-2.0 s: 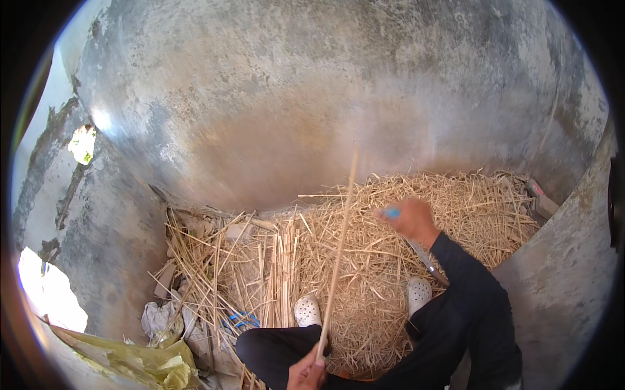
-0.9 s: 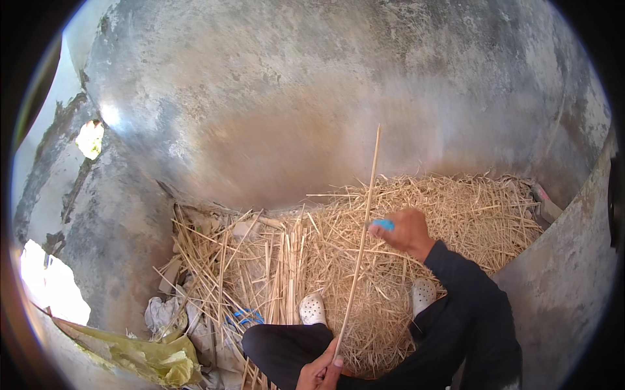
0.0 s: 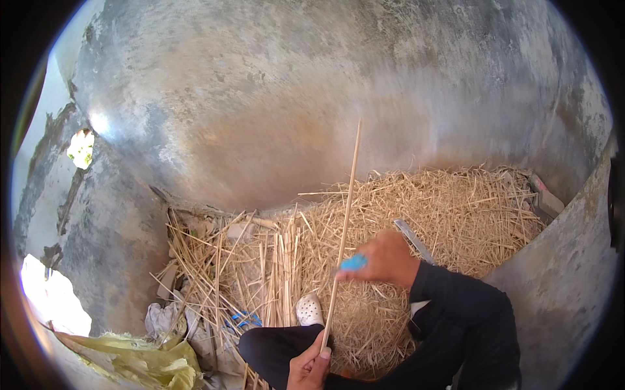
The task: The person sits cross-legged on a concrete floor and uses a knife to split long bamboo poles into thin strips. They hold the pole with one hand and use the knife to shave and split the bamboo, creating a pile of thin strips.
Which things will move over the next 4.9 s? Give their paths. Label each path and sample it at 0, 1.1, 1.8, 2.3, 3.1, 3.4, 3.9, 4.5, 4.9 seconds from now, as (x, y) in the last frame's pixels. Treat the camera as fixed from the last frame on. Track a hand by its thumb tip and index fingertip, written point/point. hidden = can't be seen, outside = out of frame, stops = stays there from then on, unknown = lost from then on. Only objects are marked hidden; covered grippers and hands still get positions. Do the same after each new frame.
long bamboo strip: (341, 255) (348, 258) (375, 269) (362, 266) (341, 252) (346, 253) (338, 258) (338, 261) (339, 263)
blue utility knife: (353, 263) (365, 227) (404, 179) (416, 177) (363, 256) (363, 256) (361, 242) (364, 217) (367, 210)
left hand: (331, 355)/(330, 337) (336, 369)/(336, 353) (338, 389)/(342, 387) (332, 375)/(342, 365) (328, 319)/(343, 311) (337, 320)/(349, 312) (332, 324)/(344, 316) (330, 331)/(343, 319) (330, 336)/(342, 327)
right hand: (344, 268)/(376, 256) (351, 237)/(379, 234) (387, 183)/(411, 193) (408, 173)/(411, 197) (355, 258)/(383, 252) (350, 277)/(383, 254) (347, 264)/(379, 241) (349, 233)/(380, 220) (354, 221)/(384, 212)

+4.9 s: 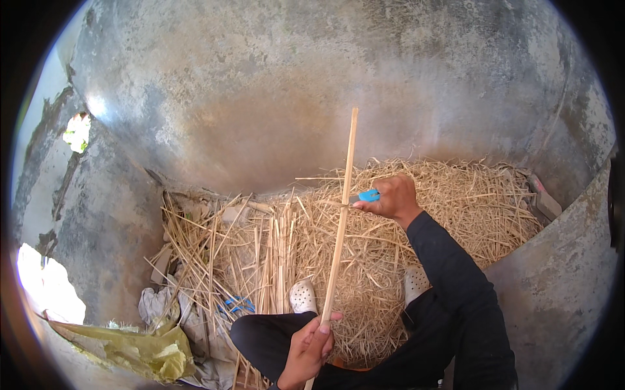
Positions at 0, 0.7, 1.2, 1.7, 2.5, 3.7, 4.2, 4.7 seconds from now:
long bamboo strip: (338, 249) (335, 242) (351, 247) (327, 244) (338, 251) (340, 252) (339, 245) (348, 250)
blue utility knife: (368, 196) (358, 225) (375, 196) (360, 235) (354, 240) (387, 205) (349, 266) (371, 210)
left hand: (327, 324)/(339, 315) (321, 327)/(333, 320) (337, 339)/(348, 333) (314, 336)/(324, 322) (328, 342)/(330, 322) (323, 343)/(334, 331) (332, 342)/(332, 323) (338, 345)/(334, 326)
right hand: (354, 206)/(385, 199) (346, 241)/(378, 230) (361, 205)/(391, 197) (347, 246)/(376, 236) (346, 242)/(374, 235) (372, 210)/(395, 215) (338, 277)/(367, 259) (347, 232)/(377, 229)

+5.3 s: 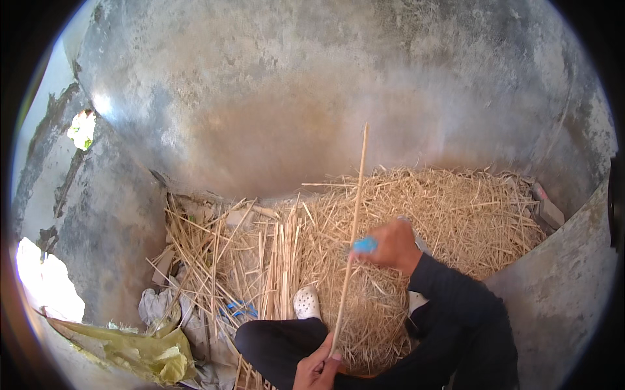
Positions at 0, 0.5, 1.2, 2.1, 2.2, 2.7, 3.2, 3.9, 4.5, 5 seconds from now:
long bamboo strip: (350, 259) (372, 262) (334, 261) (339, 252) (344, 254) (370, 258) (352, 248) (374, 259) (340, 253) (350, 243)
blue utility knife: (364, 245) (397, 186) (400, 202) (361, 231) (368, 217) (401, 192) (366, 241) (408, 176) (407, 190) (372, 220)
left hand: (344, 358)/(344, 341) (347, 370)/(348, 354) (318, 345)/(329, 331) (321, 336)/(338, 328) (324, 339)/(340, 338) (338, 356)/(354, 352) (331, 347)/(345, 341) (340, 364)/(356, 358) (319, 348)/(334, 342) (327, 338)/(344, 336)
right hand: (357, 238)/(382, 235) (378, 197)/(399, 202) (387, 204)/(408, 214) (345, 250)/(380, 235) (348, 238)/(382, 230) (384, 200)/(407, 207) (353, 251)/(384, 237) (392, 178)/(412, 182) (389, 193)/(410, 204) (352, 244)/(385, 235)

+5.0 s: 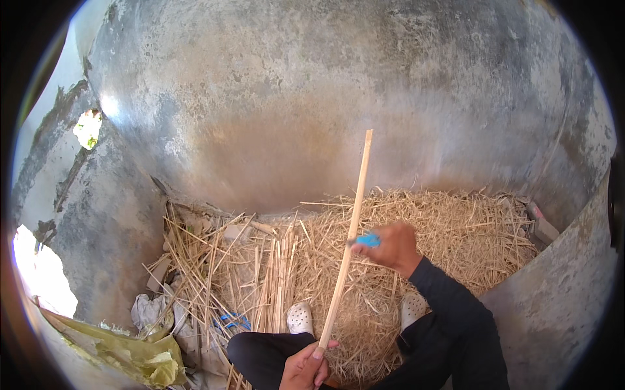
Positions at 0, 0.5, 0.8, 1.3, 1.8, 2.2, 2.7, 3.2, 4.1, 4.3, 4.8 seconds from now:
long bamboo strip: (345, 261) (351, 267) (346, 268) (338, 261) (368, 270) (357, 269) (363, 270) (373, 285) (340, 264) (348, 266) (346, 265)
blue utility knife: (367, 240) (378, 226) (369, 233) (354, 260) (399, 200) (380, 219) (385, 219) (433, 194) (354, 263) (372, 232) (366, 245)
left hand: (319, 349)/(336, 348) (326, 356)/(340, 350) (323, 354)/(335, 344) (319, 351)/(334, 341) (332, 365)/(345, 358) (328, 360)/(342, 352) (334, 367)/(347, 356) (326, 377)/(336, 371) (327, 345)/(337, 336) (334, 350)/(339, 335) (334, 349)/(336, 334)
right hand: (347, 262)/(378, 255) (362, 237)/(389, 240) (350, 251)/(375, 247) (340, 279)/(371, 260) (377, 208)/(398, 219) (359, 233)/(385, 237) (369, 225)/(392, 226) (418, 184)/(427, 200) (345, 271)/(375, 262) (354, 252)/(382, 249) (352, 255)/(380, 254)

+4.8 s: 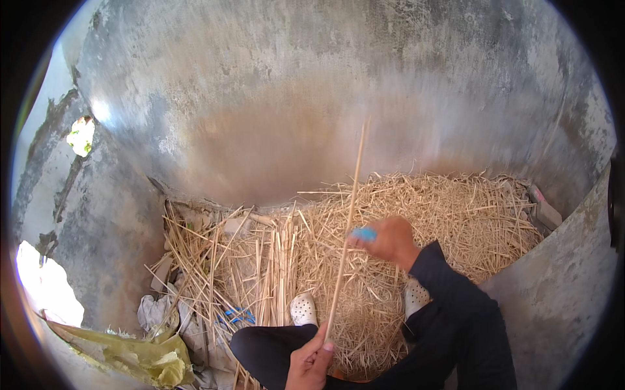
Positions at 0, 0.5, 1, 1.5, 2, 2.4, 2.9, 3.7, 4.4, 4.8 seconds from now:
long bamboo strip: (344, 256) (339, 256) (337, 252) (350, 259) (359, 262) (380, 275) (324, 266) (339, 261) (339, 262) (346, 263)
blue utility knife: (364, 234) (350, 269) (352, 255) (377, 210) (386, 206) (422, 180) (379, 223) (354, 257) (360, 239) (367, 225)
left hand: (335, 344)/(337, 328) (332, 340)/(329, 320) (329, 344)/(325, 323) (335, 355)/(331, 338) (338, 367)/(337, 349) outside/(340, 375) (315, 346)/(319, 330) (331, 350)/(331, 332) (335, 355)/(331, 336) (339, 360)/(335, 342)
right hand: (350, 245)/(380, 242) (336, 286)/(368, 267) (337, 268)/(370, 256) (358, 223)/(386, 227) (372, 209)/(399, 212) (406, 179)/(427, 186) (366, 230)/(391, 234) (343, 267)/(370, 259) (342, 257)/(370, 252) (352, 237)/(379, 236)

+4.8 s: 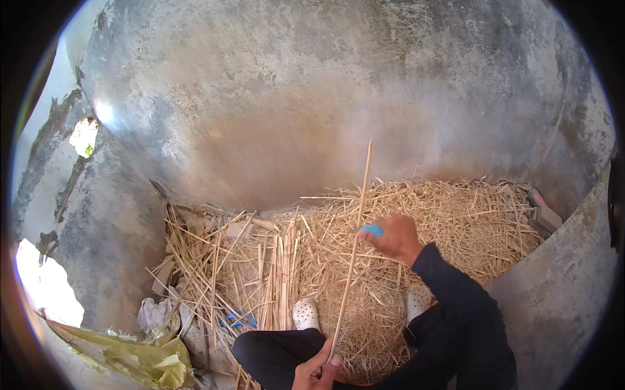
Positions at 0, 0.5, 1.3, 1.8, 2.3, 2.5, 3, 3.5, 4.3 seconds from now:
long bamboo strip: (352, 267) (359, 271) (368, 274) (377, 285) (342, 270) (354, 265) (340, 262) (355, 267) (345, 262)
blue utility knife: (372, 230) (378, 231) (395, 205) (413, 191) (392, 219) (377, 229) (356, 270) (377, 233) (354, 275)
left hand: (344, 362)/(339, 345) (347, 370)/(345, 354) (346, 381)/(344, 364) outside/(345, 385) (324, 360)/(328, 344) (331, 347)/(343, 334) (336, 304)/(343, 291) (344, 324)/(342, 303) (341, 331)/(336, 311)
right hand: (358, 241)/(383, 241) (366, 232)/(390, 236) (377, 213)/(401, 220) (402, 186)/(420, 198) (378, 215)/(387, 234) (357, 232)/(359, 247) (348, 276)/(376, 263) (355, 254)/(383, 248) (345, 285)/(374, 269)

